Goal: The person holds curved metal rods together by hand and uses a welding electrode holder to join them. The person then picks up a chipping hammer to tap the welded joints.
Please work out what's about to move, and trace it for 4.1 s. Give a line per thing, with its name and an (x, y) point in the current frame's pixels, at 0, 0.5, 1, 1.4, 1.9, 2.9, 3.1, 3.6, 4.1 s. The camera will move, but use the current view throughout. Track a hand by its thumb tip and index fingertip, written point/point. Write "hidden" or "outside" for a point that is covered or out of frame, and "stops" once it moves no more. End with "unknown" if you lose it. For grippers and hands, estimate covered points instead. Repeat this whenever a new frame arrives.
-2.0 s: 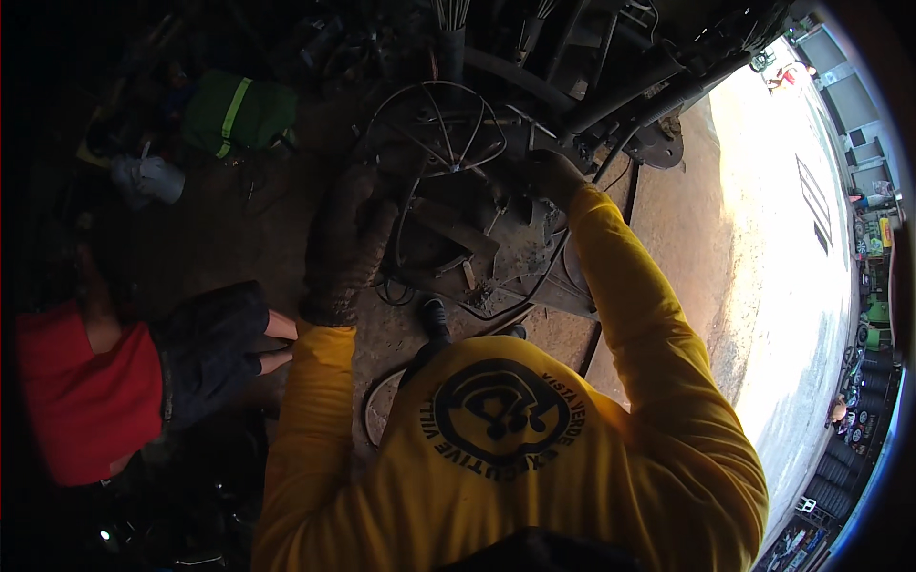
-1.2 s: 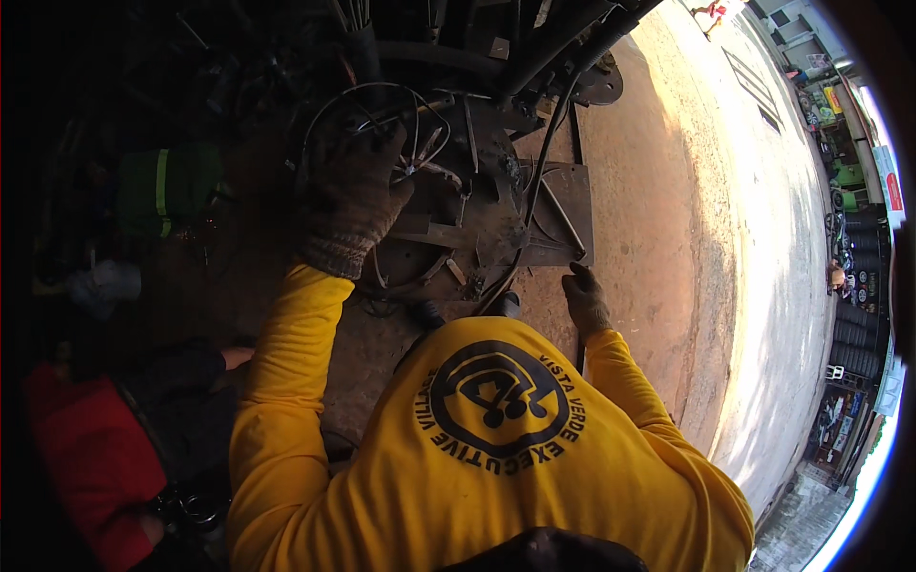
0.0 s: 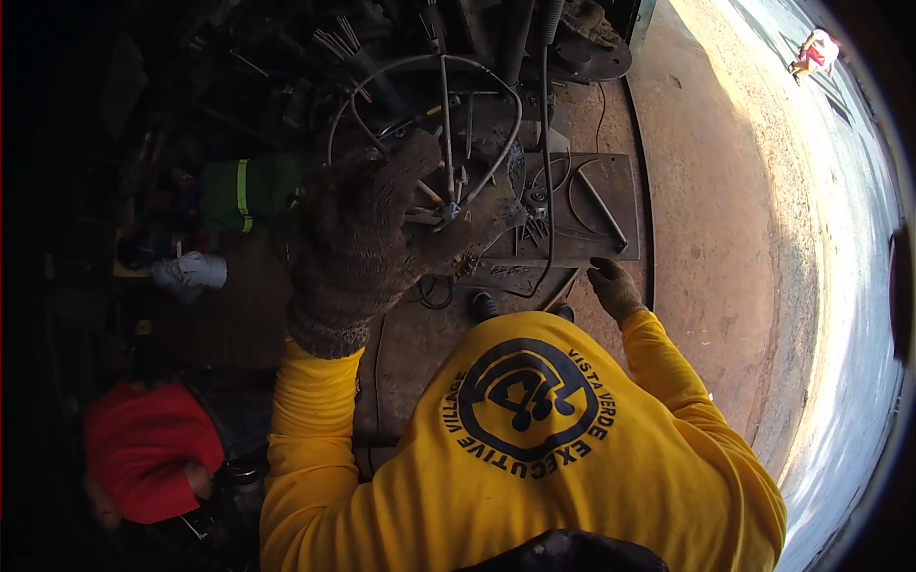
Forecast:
curved metal rod cage frame: (426, 143) (464, 151) (492, 197) (449, 187) (440, 190) (496, 223) (496, 222) (501, 229) (503, 228)
left hand: (476, 236)/(442, 140) (534, 236)/(524, 142) (410, 217)/(421, 137) (333, 189)/(351, 153) (321, 187)/(343, 163) (372, 232)/(385, 202) (356, 224)/(383, 201) (395, 240)/(410, 216) (381, 233)/(404, 215)
right hand: (590, 273)/(593, 264) (619, 307)/(622, 301) (601, 275)/(596, 273) (576, 229)/(548, 227) (514, 274)/(496, 262) (549, 194)/(542, 197) (546, 200)/(542, 201) (545, 211)/(537, 206) (542, 208)/(540, 205)

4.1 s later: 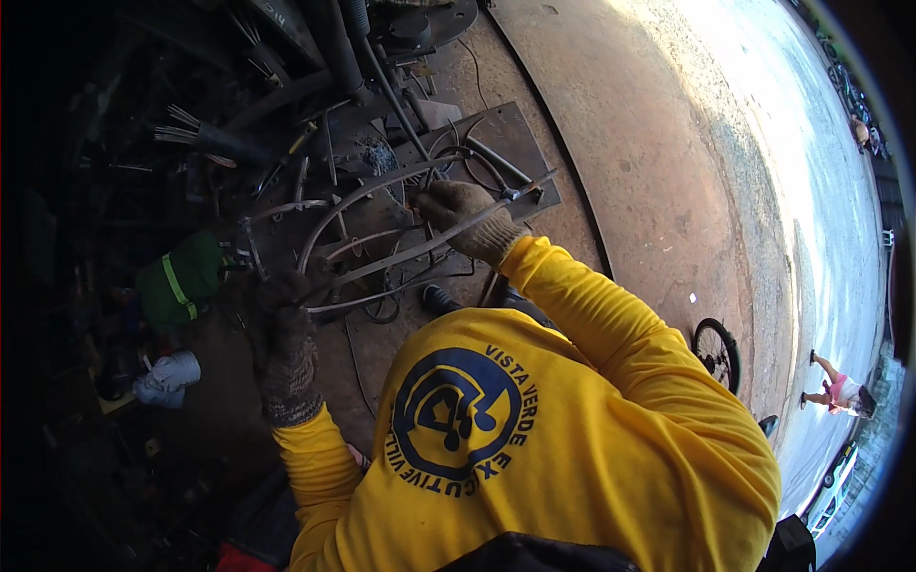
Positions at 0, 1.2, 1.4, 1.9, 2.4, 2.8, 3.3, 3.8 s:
curved metal rod cage frame: (398, 236) (229, 273) (252, 280) (245, 280) (313, 264) (339, 312) (389, 341) (407, 323)
T-shaped steel chipping hammer: (328, 140) (328, 140) (328, 140) (315, 119) (451, 103) (454, 129) (444, 186) (434, 163)
left hand: (270, 312)/(284, 283) (287, 338)/(236, 325) (317, 338)/(274, 339) (314, 336)/(278, 342) (395, 345)/(351, 338) (398, 431)/(355, 424) (379, 411)/(386, 407) (407, 409)/(371, 382)
right hand: (418, 207)/(420, 202) (331, 160)/(353, 138) (313, 169)/(343, 141) (330, 145)/(337, 135) (460, 201)/(447, 187) (465, 207)/(450, 209) (481, 246)/(473, 239) (463, 241)/(457, 240)

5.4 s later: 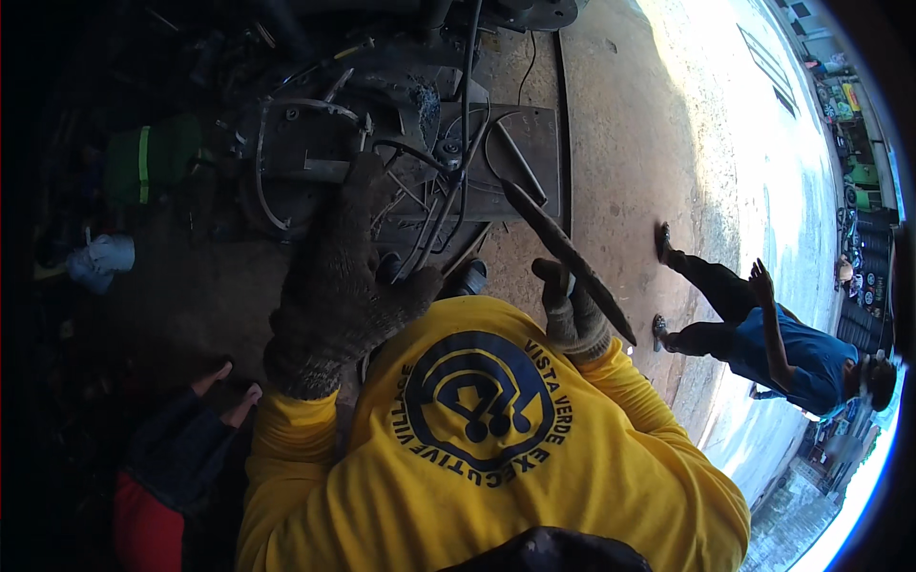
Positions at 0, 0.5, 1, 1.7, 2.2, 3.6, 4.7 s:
curved metal rod cage frame: (422, 200) (423, 171) (408, 155) (432, 165) (438, 157) (412, 153) (436, 145)
T-shaped steel chipping hammer: (570, 266) (556, 217) (519, 224) (575, 251) (638, 183) (572, 97) (494, 250)
left hand: (455, 274)/(391, 156) (445, 250)/(396, 123) (410, 236)/(378, 116) (457, 255)/(417, 112) (469, 266)/(448, 114) (412, 219)/(359, 120) (444, 212)/(393, 101)
right hand: (545, 288)/(539, 262) (522, 271)/(523, 248) (516, 272)/(522, 243) (538, 274)/(535, 250) (577, 252)/(562, 220) (513, 176)/(509, 166) (505, 275)/(510, 255)

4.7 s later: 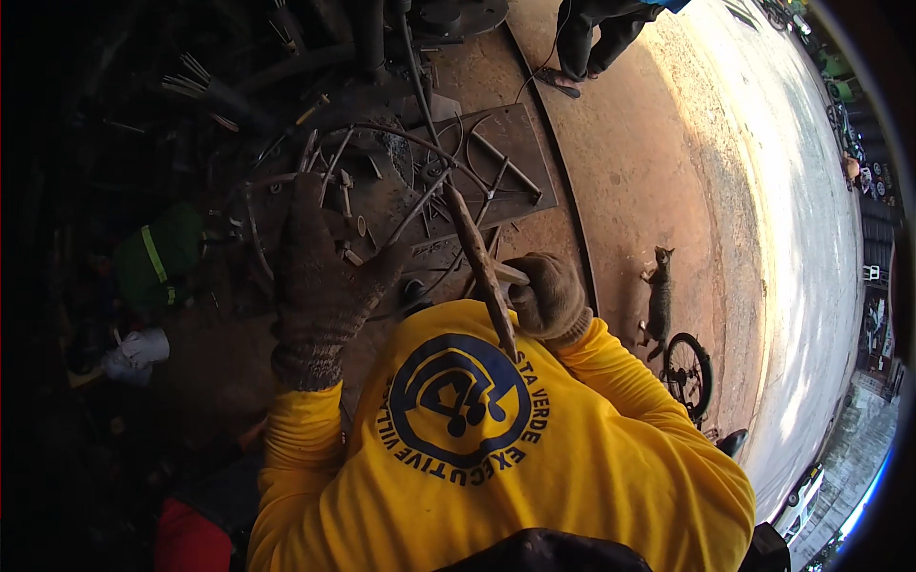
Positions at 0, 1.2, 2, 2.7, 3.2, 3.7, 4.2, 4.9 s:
curved metal rod cage frame: (401, 193) (390, 183) (389, 190) (394, 186) (391, 193) (378, 191) (383, 199) (387, 207)
T-shaped steel chipping hammer: (488, 269) (526, 230) (515, 220) (542, 111) (529, 124) (484, 197) (512, 183) (553, 167)
left hand: (428, 250)/(349, 166) (423, 275)/(378, 179) (440, 281)/(403, 201) (436, 288)/(439, 229) (443, 283)/(362, 180) (436, 281)/(379, 187) (448, 283)/(399, 200) (436, 294)/(369, 210)
right hand: (506, 288)/(507, 267) (520, 273)/(519, 254) (516, 256)/(520, 244) (502, 190)/(490, 180) (498, 203)/(480, 196) (499, 253)/(496, 224) (508, 235)/(499, 220) (528, 231)/(519, 213)

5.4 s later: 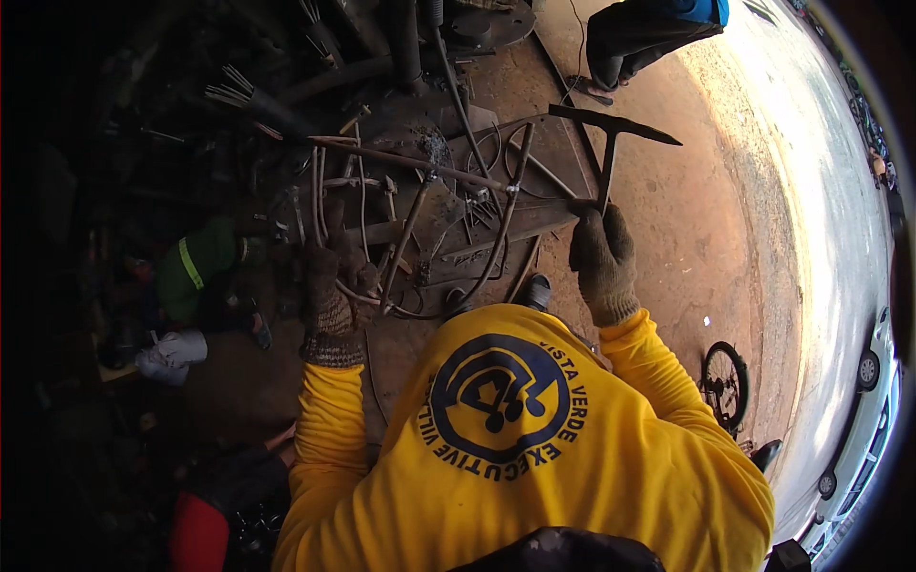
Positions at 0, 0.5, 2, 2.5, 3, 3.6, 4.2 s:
curved metal rod cage frame: (418, 222) (360, 240) (406, 232) (400, 240) (336, 259) (323, 282) (384, 248)
T-shaped steel chipping hammer: (611, 143) (572, 144) (606, 118) (582, 117) (421, 139) (351, 139) hidden
left hand: (344, 232)/(361, 186) (372, 247)/(441, 226) (322, 251)/(386, 215) (344, 307)/(344, 218) (300, 332)/(281, 250) (292, 340)/(281, 278) (308, 274)/(325, 235)
right hand: (588, 214)/(572, 208) (555, 224)/(540, 222) (558, 202)/(557, 188) (556, 195)/(548, 191) (455, 174)/(461, 163) (366, 149)/(364, 139) (474, 235)/(455, 228)

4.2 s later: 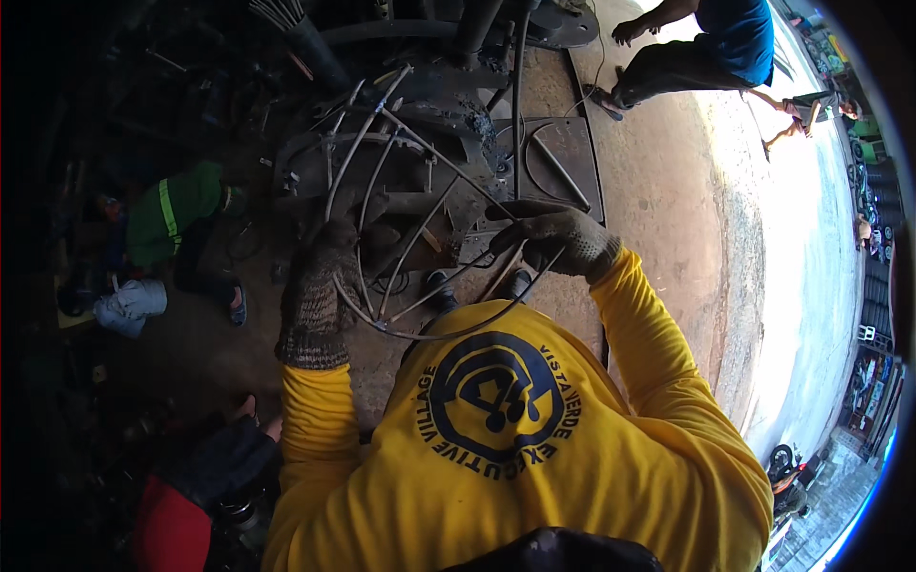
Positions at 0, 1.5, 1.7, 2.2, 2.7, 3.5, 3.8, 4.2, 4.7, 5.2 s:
curved metal rod cage frame: (426, 222) (444, 170) (442, 172) (434, 177) (442, 165) (444, 172) (439, 185) (450, 198) stops
left hand: (340, 237)/(354, 196) (330, 219)/(374, 190) (393, 220)/(382, 194) (377, 232)/(359, 204) (377, 249)/(367, 201) (384, 249)/(363, 198) (369, 234)/(353, 190) (380, 225)/(368, 199) (396, 224)/(391, 204) (403, 216)/(403, 230)
right hand: (524, 227)/(497, 214) (554, 242)/(539, 202) (550, 244)/(537, 204) (543, 246)/(533, 203) (550, 237)/(537, 199) (541, 243)/(527, 215) (530, 254)/(513, 235) (545, 190)/(536, 185) outside outside

